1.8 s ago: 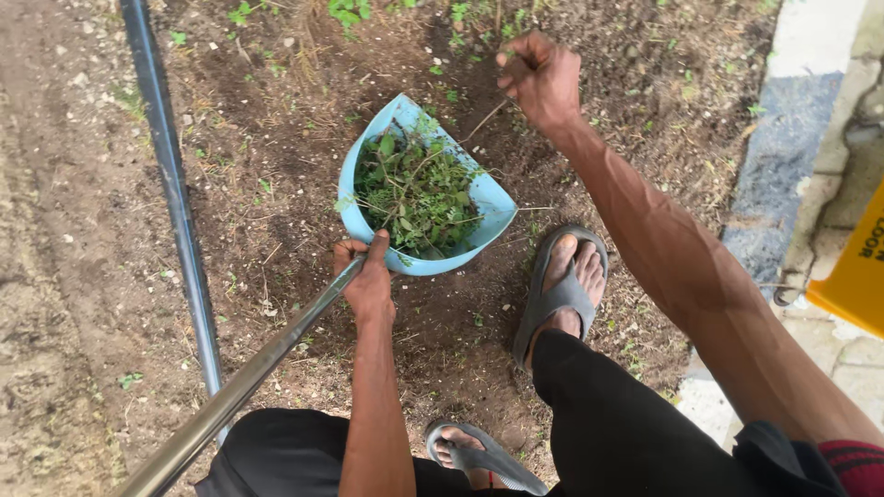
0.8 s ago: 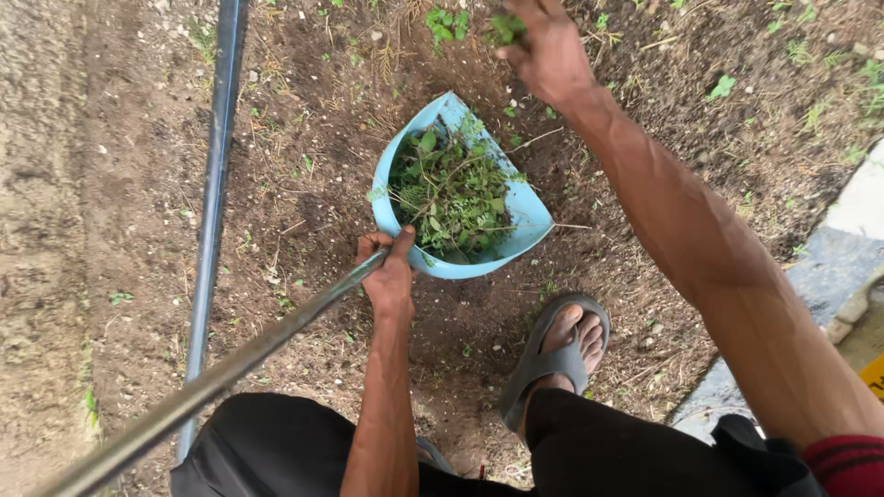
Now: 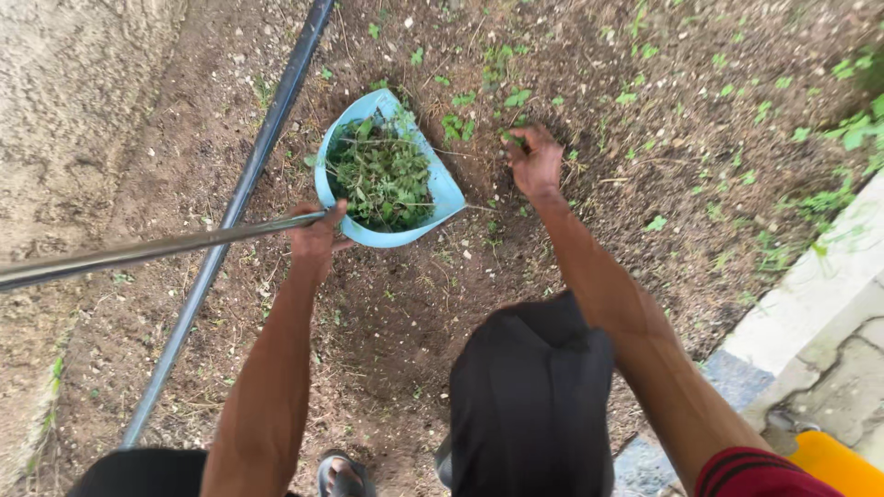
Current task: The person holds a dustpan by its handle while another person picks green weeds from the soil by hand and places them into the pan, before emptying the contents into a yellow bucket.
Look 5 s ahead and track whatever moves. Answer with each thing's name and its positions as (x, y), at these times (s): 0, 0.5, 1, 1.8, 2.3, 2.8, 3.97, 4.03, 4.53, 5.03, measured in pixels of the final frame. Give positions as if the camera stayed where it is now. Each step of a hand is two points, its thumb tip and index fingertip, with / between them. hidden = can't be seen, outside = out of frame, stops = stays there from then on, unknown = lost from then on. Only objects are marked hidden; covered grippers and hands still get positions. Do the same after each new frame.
light blue long-handled dustpan: (384, 173) (349, 197) (357, 178) (358, 181) (349, 182) (319, 168) (328, 166) (331, 165) (343, 172) (348, 170)
pile of pulled green weeds: (378, 177) (348, 199) (355, 179) (357, 183) (346, 182) (315, 172) (324, 168) (327, 167) (341, 174) (344, 171)
small handful of leafy weeds: (511, 138) (505, 143) (490, 110) (493, 101) (462, 101) (377, 86) hidden hidden hidden hidden
left hand: (345, 207)/(323, 209) (226, 261)/(239, 226) (313, 226)/(302, 197) (328, 209)/(308, 186) (314, 214)/(295, 194) (285, 205)/(265, 189) (292, 204)/(273, 185) (296, 202)/(277, 182) (308, 207)/(288, 187) (310, 204)/(293, 186)
right hand: (514, 136)/(508, 134) (504, 137)/(505, 134) (494, 108)/(489, 113) (486, 105)/(476, 98) (471, 92)/(455, 88) (389, 82)/(365, 76) (426, 51)/(416, 46) (429, 51)/(415, 52) unknown

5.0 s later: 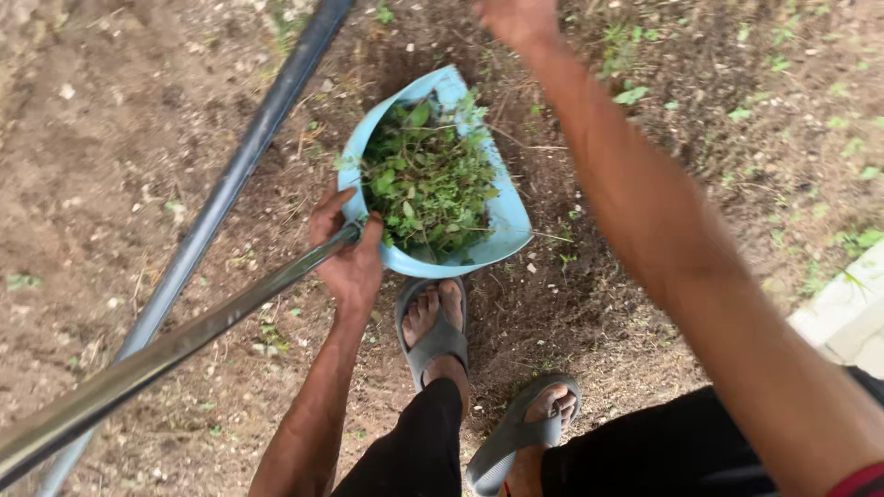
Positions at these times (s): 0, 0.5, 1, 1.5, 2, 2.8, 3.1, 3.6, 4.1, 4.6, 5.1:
light blue long-handled dustpan: (432, 177) (477, 173) (503, 178) (511, 179) (504, 182) (490, 177) (479, 176) (468, 178) (467, 176) (547, 192) (569, 189)
pile of pulled green weeds: (427, 178) (472, 175) (500, 180) (505, 182) (501, 183) (487, 179) (476, 179) (465, 179) (462, 178) (544, 192) (563, 188)
small handful of green weeds: hidden (621, 51) (651, 44) (651, 100) (646, 131) (569, 70) (541, 48) (571, 77) hidden hidden hidden
left hand: (374, 218)/(353, 194) (414, 209)/(397, 178) (440, 204)/(428, 174) (446, 205)/(432, 176) (443, 211)/(430, 182) (426, 211)/(413, 181) (419, 210)/(403, 181) (408, 211)/(390, 183) (405, 209)/(387, 181) (480, 204)/(477, 175) (503, 196)/(506, 165)
right hand: outside (620, 48)/(616, 40) (655, 36)/(643, 26) (654, 81)/(648, 76) (634, 120)/(637, 112) (612, 45)/(608, 44) (566, 44)/(554, 40) (598, 70)/(579, 66) (547, 121)/(537, 120) (694, 166)/(693, 166) (651, 232)/(656, 229)

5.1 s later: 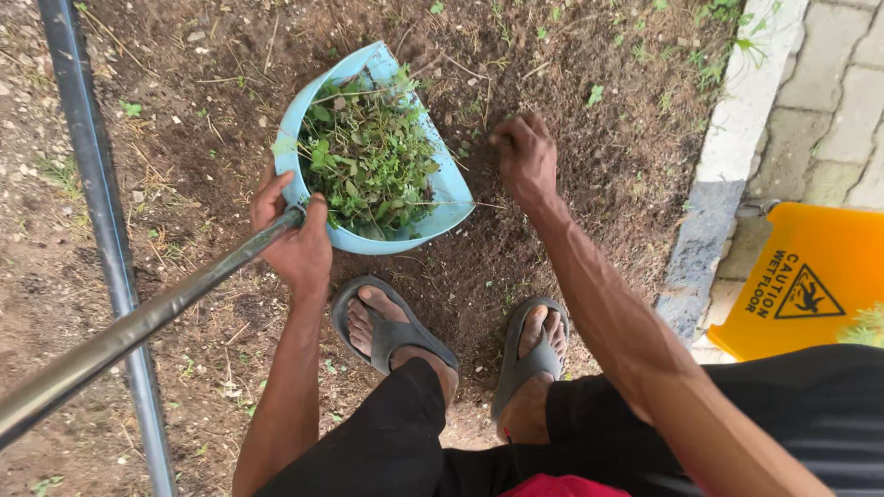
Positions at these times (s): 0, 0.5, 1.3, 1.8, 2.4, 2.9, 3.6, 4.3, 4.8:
light blue long-handled dustpan: (370, 155) (386, 156) (442, 155) (535, 157) (690, 68) (700, 35) (613, 16) stops
pile of pulled green weeds: (365, 157) (383, 157) (437, 157) (524, 160) (680, 72) (693, 34) (610, 12) stops
handful of grass and weeds: hidden hidden hidden hidden hidden hidden hidden (731, 117) (697, 97)
left hand: (317, 200)/(290, 175) (329, 196)/(305, 171) (376, 189)/(357, 161) (455, 187)/(438, 152) (612, 100)/(619, 51) (620, 44)/outside outside outside outside
right hand: (501, 134)/(503, 128) (484, 120)/(468, 107) (597, 115)/(595, 128) (713, 199)/(723, 182) (695, 225)/(712, 208) (678, 200)/(684, 200) (787, 130)/(777, 130) (732, 114)/(729, 111) (706, 98)/(694, 104)

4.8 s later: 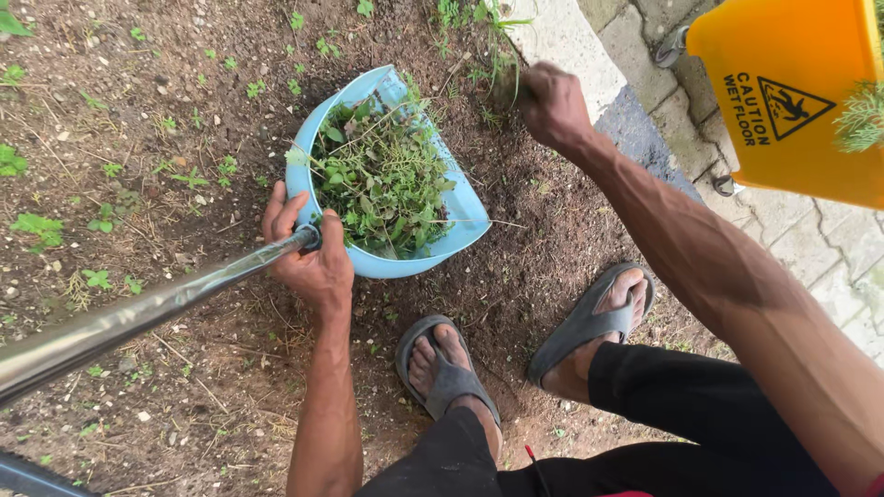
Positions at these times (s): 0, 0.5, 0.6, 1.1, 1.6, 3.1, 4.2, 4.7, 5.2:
light blue long-handled dustpan: (384, 177) (382, 176) (381, 176) (381, 177) (371, 180) (365, 158) (364, 155) (365, 161) (342, 211)
pile of pulled green weeds: (380, 177) (380, 177) (378, 176) (377, 177) (367, 179) (363, 160) (362, 155) (363, 161) (336, 213)
handful of grass and weeds: (518, 86) (491, 70) (521, 57) (503, 52) (515, 80) (430, 22) outside (367, 114) hidden
left hand: (327, 214)/(306, 196) (328, 214)/(305, 195) (328, 213)/(304, 195) (326, 213)/(302, 194) (315, 220)/(291, 203) (311, 199)/(284, 182) (311, 199)/(282, 180) (314, 207)/(285, 190) (289, 268)/(261, 258)
right hand: (527, 80)/(522, 92) (485, 66)/(482, 64) (505, 60)/(498, 60) (494, 52)/(494, 53) (509, 72)/(498, 75) (443, 25)/(439, 28) outside (394, 13)/(392, 13) unknown

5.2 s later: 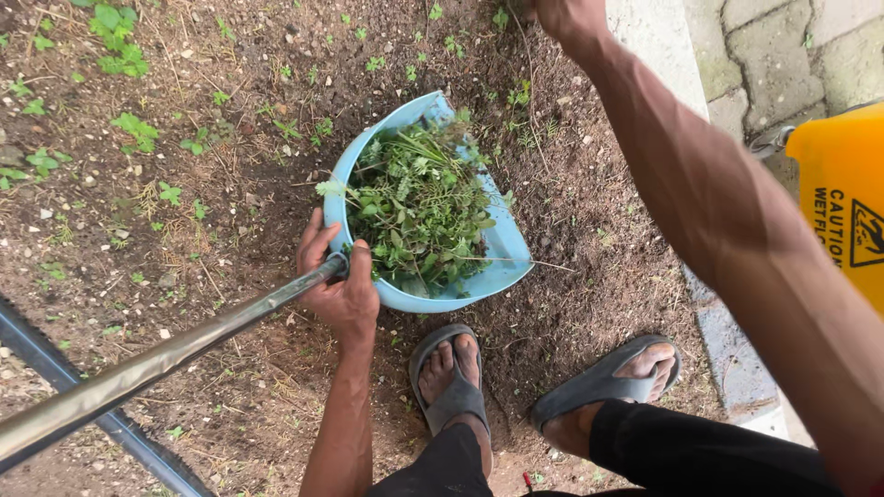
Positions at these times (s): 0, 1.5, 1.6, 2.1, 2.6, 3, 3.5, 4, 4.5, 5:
light blue long-handled dustpan: (424, 207) (391, 227) (386, 230) (396, 236) (433, 246) (553, 251) (615, 222) (725, 194) outside outside
yellow wet-floor mop bucket: (845, 200) (845, 200) (845, 200) (845, 200) (845, 200) (845, 200) outside outside outside outside
pile of pulled green weeds: (418, 207) (383, 227) (378, 230) (388, 236) (424, 241) (544, 246) (608, 216) (720, 188) outside outside
left hand: (358, 245)/(336, 227) (329, 272)/(305, 257) (325, 275)/(301, 261) (336, 279)/(313, 264) (367, 273)/(346, 255) (473, 258)/(458, 234) (533, 222)/(527, 193) (660, 193)/(676, 165) outside outside

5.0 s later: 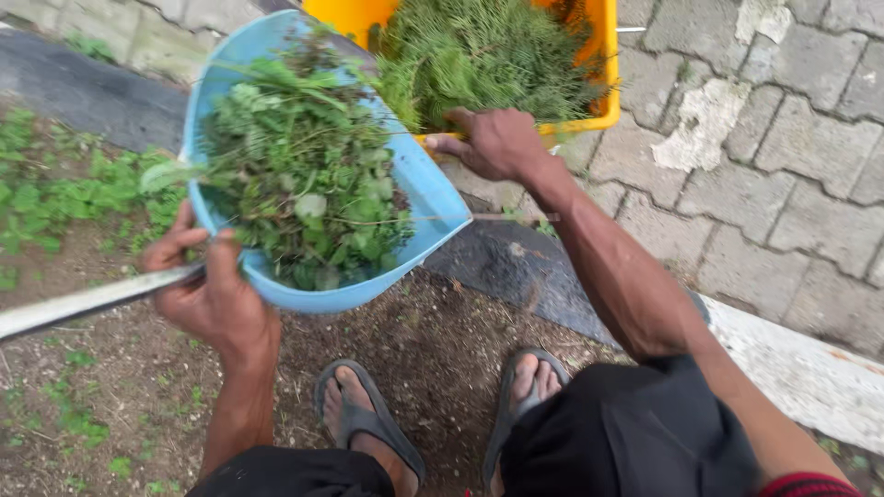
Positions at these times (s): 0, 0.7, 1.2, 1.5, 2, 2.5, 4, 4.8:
light blue long-handled dustpan: (315, 168) hidden hidden hidden (137, 232) (94, 345) (99, 278) (158, 293)
yellow wet-floor mop bucket: (477, 58) (480, 29) stops
pile of pulled green weeds: (304, 168) (398, 68) (443, 19) stops
right hand: (429, 144)/(446, 114) (504, 48)/(503, 19) (476, 64)/(480, 39) (447, 99)/(459, 77) (418, 139)/(409, 119) (283, 278)/(286, 256) (189, 142)/(172, 126) (195, 168)/(186, 178)

